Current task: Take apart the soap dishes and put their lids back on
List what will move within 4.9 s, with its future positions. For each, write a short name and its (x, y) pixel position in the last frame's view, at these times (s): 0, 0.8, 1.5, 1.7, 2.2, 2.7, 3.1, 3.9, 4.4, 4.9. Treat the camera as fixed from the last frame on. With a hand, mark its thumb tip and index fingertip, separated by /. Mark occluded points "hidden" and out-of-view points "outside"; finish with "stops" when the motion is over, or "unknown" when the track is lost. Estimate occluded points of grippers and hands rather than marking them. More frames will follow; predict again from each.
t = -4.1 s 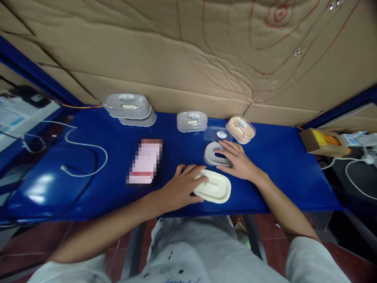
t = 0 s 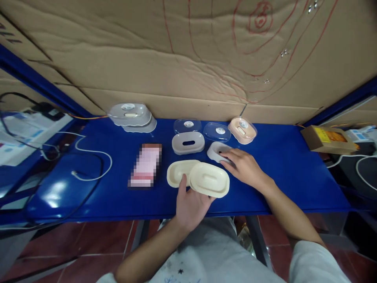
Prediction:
clear soap dish lid with sticker: (217, 131) (219, 145) (205, 168) (205, 168) (206, 164) (205, 165) (221, 144) (222, 141) stops
grey slotted soap dish tray: (221, 153) (206, 171) (206, 173) (205, 172) (206, 167) (205, 168) (220, 147) (221, 144) stops
cream soap dish base: (209, 180) (206, 172) (206, 175) (205, 173) (206, 168) (205, 169) (221, 148) (221, 144) stops
grey slotted soap dish tray: (188, 143) (188, 143) (188, 143) (188, 143) (188, 143) (188, 143) (188, 143) (188, 143) (186, 158) (179, 170)
left hand: (187, 173)/(202, 165) (193, 171)/(196, 159) (184, 167)/(199, 162) (186, 163)/(201, 160) (186, 158)/(206, 154) (185, 158)/(208, 155) (199, 182)/(192, 160) (167, 179)/(175, 167) (159, 170)/(175, 163) (174, 168)/(179, 161)
right hand: (222, 162)/(218, 156) (217, 157)/(217, 140) (211, 189)/(201, 170) (208, 190)/(201, 169) (210, 187)/(204, 162) (210, 188)/(204, 163) (220, 157)/(219, 140) (197, 192)/(187, 181) (190, 169)/(185, 162) (185, 178)/(177, 171)

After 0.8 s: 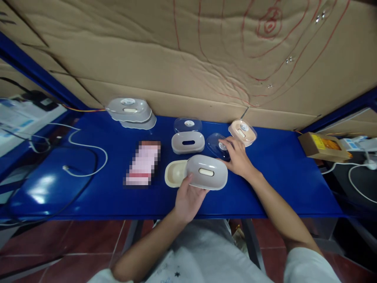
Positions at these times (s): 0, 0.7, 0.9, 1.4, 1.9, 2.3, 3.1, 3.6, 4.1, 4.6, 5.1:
clear soap dish lid with sticker: (219, 146) (206, 170) (206, 169) (208, 165) (207, 166) (222, 146) (223, 143) stops
grey slotted soap dish tray: (207, 172) (206, 174) (206, 173) (207, 169) (207, 170) (221, 149) (222, 146) stops
cream soap dish base: (206, 173) (206, 176) (206, 175) (207, 169) (207, 170) (221, 149) (222, 146) stops
clear soap dish lid with sticker: (188, 125) (188, 125) (188, 125) (188, 125) (188, 125) (188, 125) (188, 125) (188, 125) (188, 125) (192, 143) (184, 171)
grey slotted soap dish tray: (188, 142) (188, 142) (188, 142) (188, 142) (188, 142) (188, 142) (188, 142) (186, 159) (178, 170) (182, 173) (185, 175)
cream soap dish base: (180, 174) (180, 174) (180, 174) (180, 174) (180, 174) (187, 173) (180, 178) (177, 175) (178, 171) (182, 174) (186, 176)
left hand: (193, 171)/(196, 160) (183, 167)/(199, 162) (187, 164)/(201, 161) (186, 158)/(207, 156) (186, 158)/(209, 157) (198, 184)/(192, 161) (167, 179)/(175, 167) (158, 169)/(175, 163) (173, 168)/(178, 161) (173, 171)/(179, 164) (167, 166)/(186, 164)
right hand: (217, 159)/(218, 141) (210, 190)/(202, 171) (207, 192)/(201, 170) (209, 189)/(206, 163) (210, 190)/(205, 164) (220, 159)/(220, 141) (196, 193)/(187, 181) (190, 169)/(185, 163) (185, 179)/(176, 171) (184, 155)/(183, 137) (183, 188)/(177, 161)

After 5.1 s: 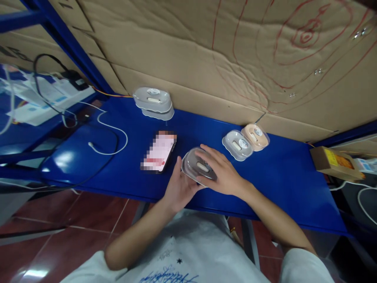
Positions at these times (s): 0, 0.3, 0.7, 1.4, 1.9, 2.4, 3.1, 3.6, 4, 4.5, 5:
clear soap dish lid with sticker: (199, 164) (198, 164) (199, 163) (198, 165) (200, 149) (203, 133) (202, 131) (201, 136) (203, 137) stops
grey slotted soap dish tray: (199, 167) (198, 167) (199, 166) (197, 168) (200, 152) (202, 136) (200, 134) (200, 140) (201, 140) stops
cream soap dish base: (201, 168) (199, 169) (200, 167) (197, 169) (200, 153) (201, 136) (199, 135) hidden hidden hidden (202, 140)
left hand: (183, 157)/(200, 157) (185, 158)/(200, 156) (184, 158)/(200, 156) (183, 160)/(199, 157) (183, 165)/(193, 161) (196, 171)/(204, 167) (205, 141)/(201, 116) (200, 154)/(201, 129) (194, 152)/(200, 128) (199, 151)/(201, 125) (196, 152)/(200, 126)
right hand: (196, 180)/(194, 154) (194, 180)/(191, 155) (196, 180)/(196, 155) (194, 182)/(192, 159) (197, 163)/(193, 145) (229, 155)/(234, 140) (202, 140)/(201, 127) (203, 147)/(197, 135) (206, 149)/(196, 136) (209, 151)/(197, 134) (234, 141)/(226, 125)

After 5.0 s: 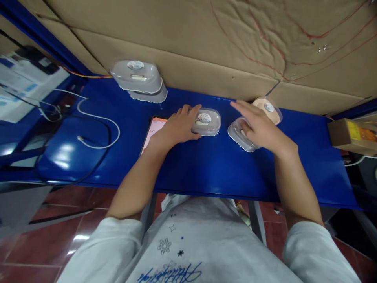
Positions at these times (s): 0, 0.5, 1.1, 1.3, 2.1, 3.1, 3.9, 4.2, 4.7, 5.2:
clear soap dish lid with sticker: (243, 133) (245, 132) (244, 132) (237, 138) (219, 151) (239, 114) stops
grey slotted soap dish tray: (242, 136) (244, 134) (244, 135) (238, 142) (217, 163) (227, 148) (241, 138) stops
cream soap dish base: (242, 137) (243, 137) (245, 136) (238, 142) (217, 164) (230, 171) (240, 169) stops
clear soap dish lid with sticker: (206, 119) (204, 117) (197, 112) (197, 112) (197, 112) (197, 112) (197, 112) (197, 112) (204, 113) (206, 104)
grey slotted soap dish tray: (204, 123) (203, 121) (197, 115) (197, 115) (197, 115) (197, 115) (197, 115) (197, 115) (197, 139) (196, 138)
cream soap dish base: (203, 123) (202, 122) (197, 116) (197, 116) (197, 116) (197, 116) (197, 116) (197, 116) (198, 140) (196, 140)
left hand: (197, 137)/(199, 106) (200, 137)/(198, 105) (208, 132)/(204, 95) (216, 157)/(211, 128) (199, 155)/(211, 150) (204, 159)/(200, 145) (228, 175)/(229, 157) (213, 165)/(213, 151) (203, 156)/(204, 145) (198, 156)/(199, 153)
right hand: (241, 121)/(230, 103) (238, 134)/(228, 123) (236, 142)/(240, 120) (231, 147)/(232, 125) (217, 166)/(213, 137) (221, 163)/(216, 138) (222, 146)/(213, 135) (203, 129)/(197, 102) (205, 123)/(204, 107) (199, 151)/(192, 132)

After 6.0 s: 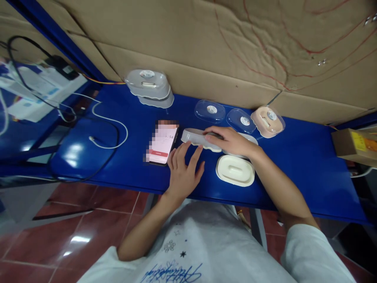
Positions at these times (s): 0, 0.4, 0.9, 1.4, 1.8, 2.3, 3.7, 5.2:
clear soap dish lid with sticker: (210, 111) (210, 111) (210, 111) (210, 111) (210, 111) (210, 111) (195, 139) (195, 157)
grey slotted soap dish tray: (201, 139) (202, 140) (204, 132) (206, 130) (206, 130) (198, 135) (198, 159) (196, 161)
cream soap dish base: (201, 147) (202, 151) (201, 166) (196, 167) (192, 173) (194, 161) stops
left hand: (201, 161)/(201, 147) (200, 161)/(202, 156) (202, 178)/(203, 176) (182, 190)/(187, 196) (169, 167)/(192, 163) (176, 155)/(192, 151) (177, 153)/(196, 150) (176, 154)/(198, 149)
right hand: (205, 138)/(201, 136) (205, 142)/(201, 138) (205, 143)/(203, 129) (202, 185)/(197, 167) (202, 185)/(197, 172) (205, 147)/(201, 142) (202, 155)/(196, 134) (203, 181)/(195, 156)

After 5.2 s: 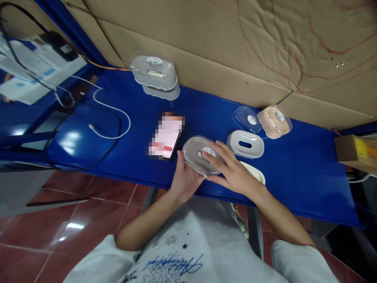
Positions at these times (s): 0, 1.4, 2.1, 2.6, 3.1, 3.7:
grey slotted soap dish tray: (246, 144) (246, 144) (246, 144) (246, 144) (246, 144) (209, 161)
cream soap dish base: (249, 175) (249, 175) (242, 175) (243, 169) (212, 164) (208, 162)
clear soap dish lid with sticker: (203, 153) (206, 151) (209, 110) stops
grey slotted soap dish tray: (202, 157) (205, 155) (208, 114) stops
cream soap dish base: (201, 158) (204, 156) (208, 114) stops
left hand: (181, 148)/(204, 145) (185, 148)/(206, 146) (201, 157)/(213, 153) (204, 159)/(213, 153) (194, 153)/(208, 148) (185, 151)/(204, 149)
right hand: (208, 178)/(202, 152) (209, 170)/(203, 148) (225, 182)/(221, 165) (235, 181)/(240, 162) (222, 173)/(229, 147) (209, 178)/(201, 167)

